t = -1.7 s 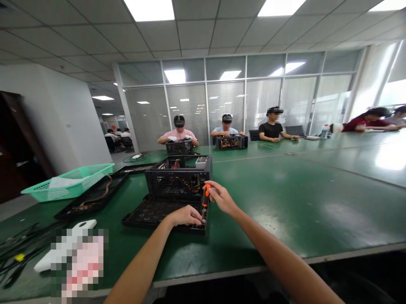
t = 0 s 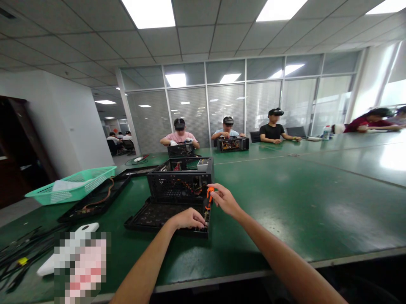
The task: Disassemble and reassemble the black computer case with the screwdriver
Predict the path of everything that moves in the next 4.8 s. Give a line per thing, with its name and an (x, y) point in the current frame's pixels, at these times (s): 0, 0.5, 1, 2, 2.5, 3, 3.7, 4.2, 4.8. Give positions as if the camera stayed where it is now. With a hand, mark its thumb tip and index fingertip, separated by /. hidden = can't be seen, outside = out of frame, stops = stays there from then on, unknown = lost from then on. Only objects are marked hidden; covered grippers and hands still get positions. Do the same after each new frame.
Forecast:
orange and black screwdriver: (209, 200) (209, 202) (207, 200) (209, 199) (209, 201) (223, 221) (212, 194) (196, 178) (278, 148)
black computer case with exposed front: (181, 179) (181, 179) (181, 179) (181, 179) (181, 179) (181, 179) (190, 163) (185, 158) (185, 158)
black case front panel: (167, 217) (167, 218) (167, 217) (166, 218) (167, 218) (167, 216) (190, 185) (186, 172) (187, 171)
left hand: (205, 229)/(206, 226) (205, 229)/(207, 226) (205, 229)/(207, 226) (204, 230)/(207, 227) (207, 230)/(207, 229) (183, 218)/(187, 219) (200, 191)/(203, 190) (185, 179)/(189, 179) (206, 189)/(208, 191)
right hand: (212, 193)/(207, 188) (212, 192)/(207, 187) (210, 195)/(206, 186) (213, 192)/(208, 185) (211, 195)/(208, 188) (210, 203)/(215, 212) (210, 186)/(209, 190) (201, 171)/(198, 174) (276, 149)/(280, 148)

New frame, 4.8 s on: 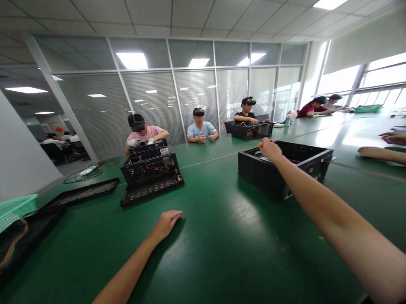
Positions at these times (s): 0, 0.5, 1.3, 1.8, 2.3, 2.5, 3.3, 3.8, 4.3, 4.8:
orange and black screwdriver: (261, 145) (251, 162) (138, 233) (178, 239) (180, 235) (181, 236) (210, 234) (180, 302) (181, 292) (172, 301)
black computer case with silver power supply: (284, 167) (274, 176) (138, 254) (131, 254) (129, 251) (130, 251) (140, 240) (138, 243) (139, 238) (139, 238)
left hand: (180, 214)/(184, 214) (202, 262)/(211, 259) outside outside/(125, 282) (124, 285)/(130, 279) (128, 276)/(132, 272) (148, 250)/(150, 236) (144, 259)/(148, 250) stops
right hand: (259, 147)/(263, 144) (248, 165)/(252, 166) (126, 252)/(142, 226) (165, 244)/(168, 234) (169, 244)/(170, 236) (169, 245)/(171, 236) (196, 249)/(198, 235) outside/(168, 303) outside/(170, 293) outside/(160, 303)

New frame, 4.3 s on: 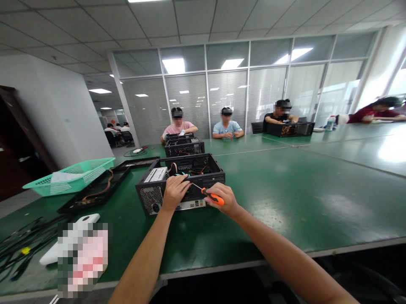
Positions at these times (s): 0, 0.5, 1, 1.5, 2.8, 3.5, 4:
orange and black screwdriver: (211, 196) (206, 199) (205, 200) (205, 198) (199, 203) (199, 201) (202, 193)
right hand: (206, 201)/(206, 194) (201, 204)/(200, 198) (203, 217)/(205, 203) (203, 215)/(203, 200) (199, 221)/(200, 211) (202, 214)/(199, 205) (209, 203)/(207, 199)

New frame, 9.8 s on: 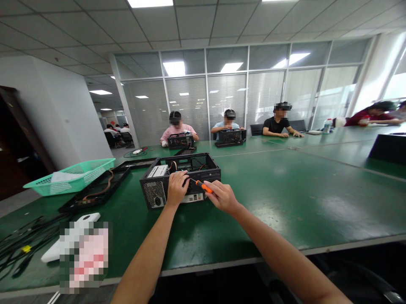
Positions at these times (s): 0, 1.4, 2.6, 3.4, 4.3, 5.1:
right hand: (207, 195)/(204, 183) (207, 194)/(205, 186) (209, 193)/(212, 190) stops

